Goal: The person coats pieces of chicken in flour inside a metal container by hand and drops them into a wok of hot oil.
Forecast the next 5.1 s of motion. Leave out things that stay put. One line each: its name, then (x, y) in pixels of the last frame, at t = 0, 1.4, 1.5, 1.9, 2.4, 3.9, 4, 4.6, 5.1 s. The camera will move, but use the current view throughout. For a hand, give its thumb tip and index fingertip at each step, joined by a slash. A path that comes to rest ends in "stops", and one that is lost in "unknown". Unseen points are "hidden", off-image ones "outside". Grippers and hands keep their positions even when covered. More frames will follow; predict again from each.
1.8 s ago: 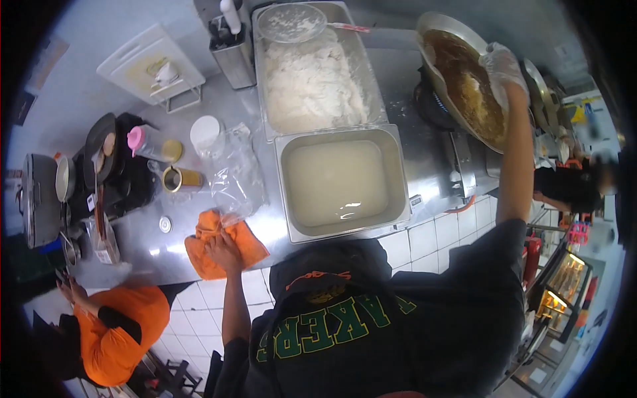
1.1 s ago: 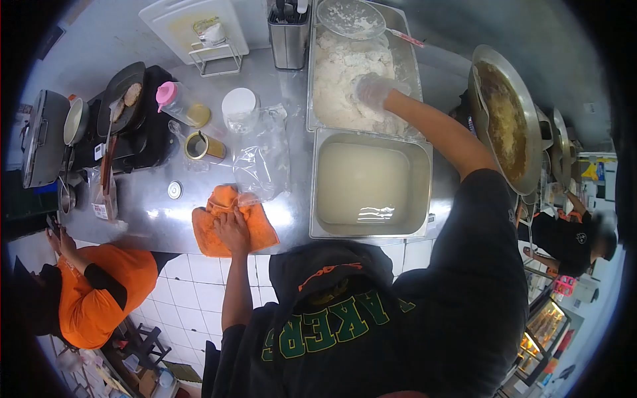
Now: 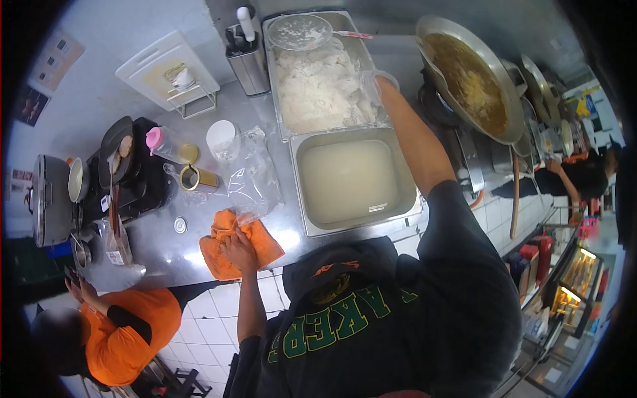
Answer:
flour-coated chicken piece: hidden hidden hidden hidden (347, 72) (461, 76) (463, 74) hidden hidden
right hand: (363, 81)/(365, 85) (470, 48)/(466, 39) (424, 58)/(418, 49) (360, 114)/(355, 111) (350, 72)/(348, 70) (480, 66)/(484, 69) (480, 62)/(484, 64) (346, 98)/(348, 98) (348, 64)/(346, 61)

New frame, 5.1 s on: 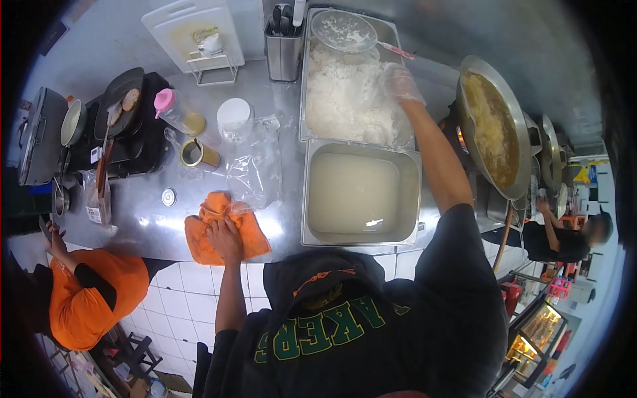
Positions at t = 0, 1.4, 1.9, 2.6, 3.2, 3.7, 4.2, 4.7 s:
flour-coated chicken piece: (381, 85) (504, 145) hidden hidden hidden hidden hidden hidden
flour-coated chicken piece: hidden hidden hidden (369, 92) (379, 98) (388, 85) (523, 122) (497, 117)
right hand: (384, 79)/(383, 75) (514, 130)/(514, 128) (378, 89)/(375, 86) (375, 92)/(371, 86) (376, 96)/(377, 97) (407, 81)/(399, 78) (536, 118)/(537, 108) (516, 113)/(518, 112)

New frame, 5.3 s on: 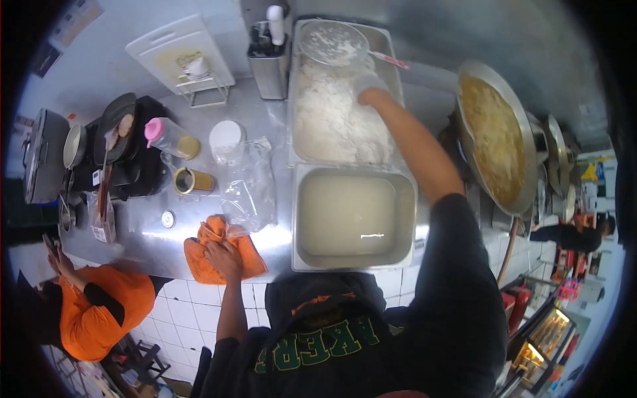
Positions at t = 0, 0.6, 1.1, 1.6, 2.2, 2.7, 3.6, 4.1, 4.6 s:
flour-coated chicken piece: hidden hidden (357, 117) (360, 106) (510, 131) (496, 158) hidden hidden hidden
right hand: (366, 93)/(363, 85) (375, 84)/(375, 78) (360, 119)/(364, 110) (359, 116)/(367, 112) (507, 150)/(506, 141) (510, 156)/(510, 150) (356, 101)/(355, 88) (366, 113)/(367, 107) (379, 109)/(378, 109)

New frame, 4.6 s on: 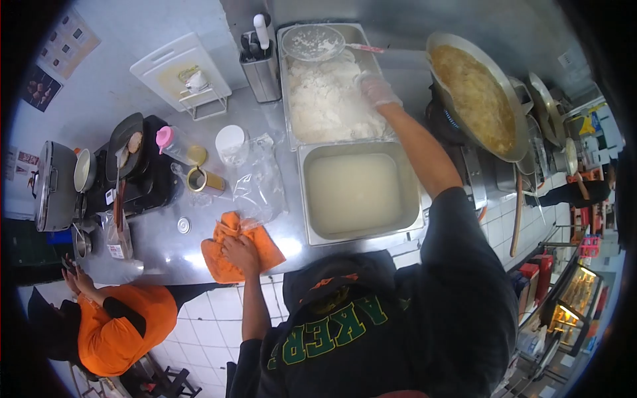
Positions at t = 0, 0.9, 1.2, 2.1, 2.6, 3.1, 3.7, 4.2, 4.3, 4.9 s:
flour-coated chicken piece: (359, 86) (496, 108) (501, 126) hidden hidden hidden hidden hidden hidden hidden
flour-coated chicken piece: hidden hidden hidden hidden (344, 86) (356, 85) (432, 56) (456, 86) hidden hidden
right hand: (363, 90)/(362, 90) (509, 109)/(507, 99) (503, 119)/(507, 119) (324, 92)/(325, 88) (343, 87)/(343, 79) (357, 86)/(359, 84) (455, 53)/(449, 48) (466, 82)/(465, 82) (464, 71)/(462, 71) (325, 88)/(325, 84)

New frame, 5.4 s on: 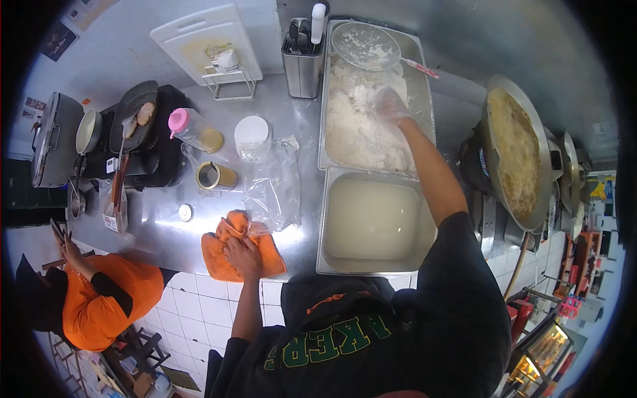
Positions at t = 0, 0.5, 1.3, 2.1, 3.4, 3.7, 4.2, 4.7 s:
flour-coated chicken piece: (368, 99) (401, 98) (417, 126) (512, 162) hidden hidden hidden hidden
flour-coated chicken piece: hidden hidden hidden hidden (361, 93) (372, 96) (403, 123) (521, 124)
right hand: (375, 105)/(375, 102) (403, 99)/(400, 94) (414, 128)/(416, 123) (519, 160)/(520, 152) (361, 93)/(360, 88) (372, 96)/(371, 89) (398, 121)/(397, 115) (532, 133)/(524, 111)

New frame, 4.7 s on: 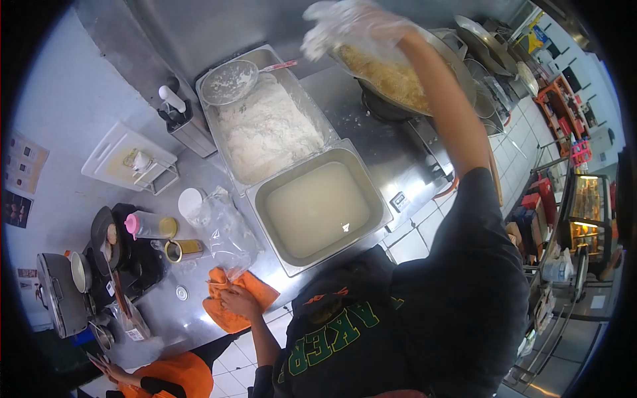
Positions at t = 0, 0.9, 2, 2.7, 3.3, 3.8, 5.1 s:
flour-coated chicken piece: hidden hidden hidden (266, 121) (275, 109) (417, 48) hidden
right hand: (328, 38)/(318, 29) outside (232, 113)/(232, 110) (253, 103)/(253, 96) (277, 111)/(278, 103) (416, 36)/(416, 31) (244, 139)/(244, 134)

